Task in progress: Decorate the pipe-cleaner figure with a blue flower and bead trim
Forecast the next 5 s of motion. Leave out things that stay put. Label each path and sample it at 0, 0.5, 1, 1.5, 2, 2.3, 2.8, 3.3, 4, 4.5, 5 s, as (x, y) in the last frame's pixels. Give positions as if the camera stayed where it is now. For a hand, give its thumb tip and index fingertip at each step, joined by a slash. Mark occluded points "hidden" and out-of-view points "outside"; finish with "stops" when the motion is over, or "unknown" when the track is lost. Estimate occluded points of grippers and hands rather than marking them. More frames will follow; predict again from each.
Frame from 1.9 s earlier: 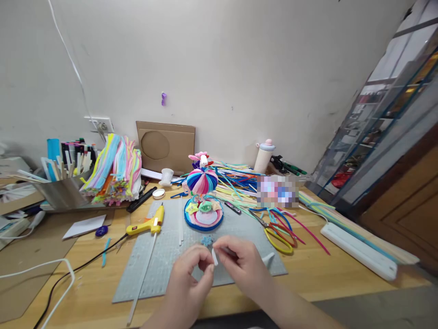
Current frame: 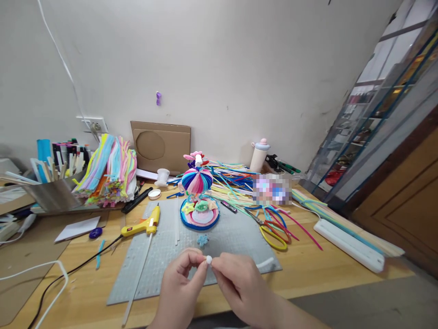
white pipe cleaner: (263, 264) (223, 322) (203, 278) (204, 274) (224, 281) (230, 324) (223, 318) (214, 319) (227, 303) (212, 309) (192, 317)
left hand: (208, 260)/(206, 268) (209, 312)/(204, 326) outside outside/(212, 322) (216, 307)/(213, 319) (215, 270)/(217, 268) (207, 271)/(217, 274) (221, 277)/(216, 280) (208, 274)/(213, 273) (212, 264)/(206, 272) (203, 269)/(213, 268)
right hand: (217, 273)/(215, 284) (230, 310)/(234, 327) outside/(214, 325) outside (234, 328)/(223, 328) (228, 275)/(227, 285) (212, 269)/(222, 274) (225, 273)/(223, 282) (210, 266)/(217, 268) (220, 269)/(210, 276) (213, 267)/(217, 266)

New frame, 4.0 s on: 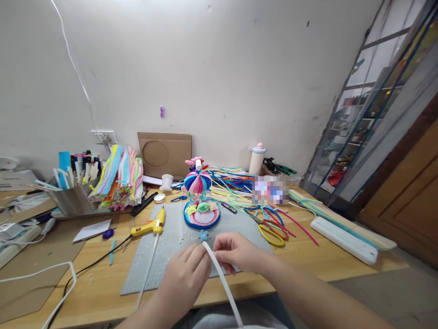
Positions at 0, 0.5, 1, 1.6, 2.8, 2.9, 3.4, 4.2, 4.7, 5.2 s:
white pipe cleaner: (225, 284) (212, 287) (195, 290) (184, 281) (244, 213) (239, 207) (247, 210) (244, 211) (232, 201) (237, 200)
scissors with yellow and red handles: (267, 228) (267, 228) (267, 228) (267, 228) (267, 228) (267, 228) (267, 228) (267, 228) (265, 228) (277, 219)
left hand: (209, 260)/(213, 260) (212, 251)/(207, 258) (204, 253)/(212, 252) (210, 257)/(210, 262) (235, 243)/(230, 245) (236, 243)/(230, 245) (234, 239)/(235, 243) (237, 240)/(234, 249) (230, 235)/(227, 239) (230, 233)/(230, 234)
right hand: (210, 253)/(217, 257) (218, 254)/(210, 261) (212, 249)/(216, 252) (217, 256)/(219, 265) (233, 234)/(233, 240) (232, 235)/(232, 239) (234, 232)/(233, 237) (231, 235)/(232, 241) (264, 227)/(262, 224) (276, 223)/(275, 220)

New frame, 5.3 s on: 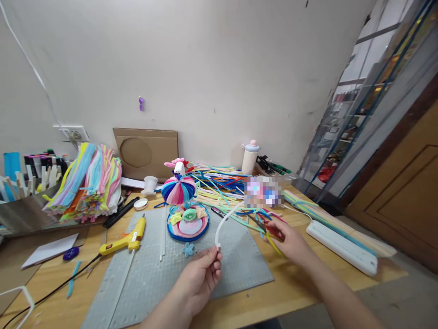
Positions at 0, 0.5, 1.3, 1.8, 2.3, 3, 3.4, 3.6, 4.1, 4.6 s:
white pipe cleaner: (227, 216) (245, 216) (231, 216) (233, 216) (280, 236) (266, 226) (261, 241) stops
scissors with yellow and red handles: (270, 230) (248, 266) (251, 269) (257, 262) (251, 266) (248, 261) (247, 246) (249, 235) (243, 236) (245, 239)
left hand: (218, 248)/(219, 250) (228, 250)/(225, 254) (237, 246)/(229, 254) (236, 240)/(230, 247) (231, 246)/(227, 254) (231, 239)/(228, 244) (231, 233)/(227, 237) (213, 246)/(206, 249) (164, 286)/(160, 286) (153, 299)/(153, 305)
right hand: (266, 238)/(266, 231) (243, 279)/(246, 261) (238, 275)/(250, 271) (246, 266)/(260, 270) (240, 278)/(253, 270) (235, 264)/(248, 265) (237, 248)/(248, 254) (242, 239)/(251, 242) (243, 240)/(250, 240) (254, 253)/(257, 253)

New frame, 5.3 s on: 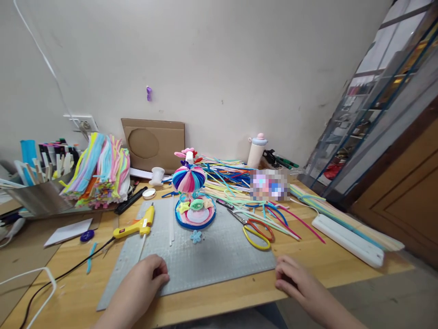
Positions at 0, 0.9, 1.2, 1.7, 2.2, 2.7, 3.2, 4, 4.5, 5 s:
left hand: (164, 277)/(165, 280) (163, 279)/(168, 279) (164, 279)/(168, 280) (164, 279)/(169, 280) (164, 280)/(166, 269) (164, 279)/(164, 269) (162, 279)/(168, 278) (168, 271)/(171, 275) (194, 252)/(195, 253) (198, 251)/(197, 255)
right hand: (276, 278)/(282, 288) (275, 281)/(282, 293) (276, 283)/(282, 294) (276, 283)/(282, 293) (276, 283)/(282, 293) (256, 220)/(257, 228) (249, 205)/(244, 200) (202, 253)/(199, 257) (193, 247)/(197, 248) (198, 244)/(201, 248)

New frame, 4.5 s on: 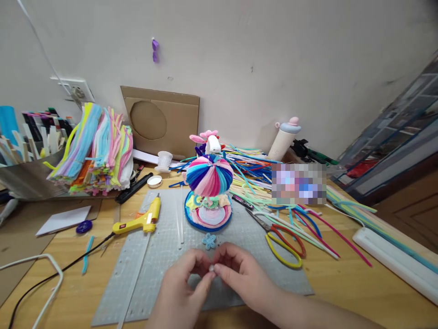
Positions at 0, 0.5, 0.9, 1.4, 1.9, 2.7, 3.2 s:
small white pipe-cleaner bead: (211, 269) (214, 270) (216, 271) (216, 274) (218, 272) (233, 237) (229, 244)
yellow hot glue gun: (144, 221) (144, 221) (144, 221) (144, 221) (144, 221) (145, 220) (135, 226)
left hand: (211, 270)/(212, 272) (216, 273)/(215, 276) (218, 274)/(215, 275) (219, 278)/(213, 283) (223, 274)/(216, 280) (133, 236)/(141, 220) (135, 237)/(135, 222)
right hand: (211, 269)/(215, 266) (218, 266)/(221, 268) (218, 274)/(219, 275) (219, 278)/(219, 279) (218, 276)/(221, 276) (231, 236)/(233, 237) (227, 244)/(231, 242)

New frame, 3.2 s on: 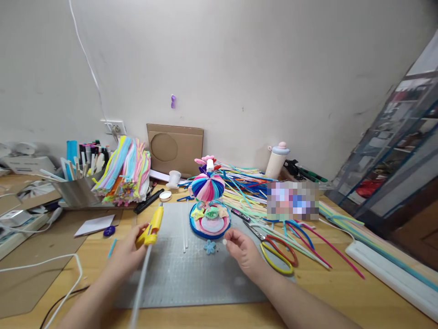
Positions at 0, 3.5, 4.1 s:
small white pipe-cleaner bead: (224, 242) (249, 253) (244, 255)
right hand: (223, 240)/(227, 242) (247, 248)/(247, 255) (242, 252)/(244, 257)

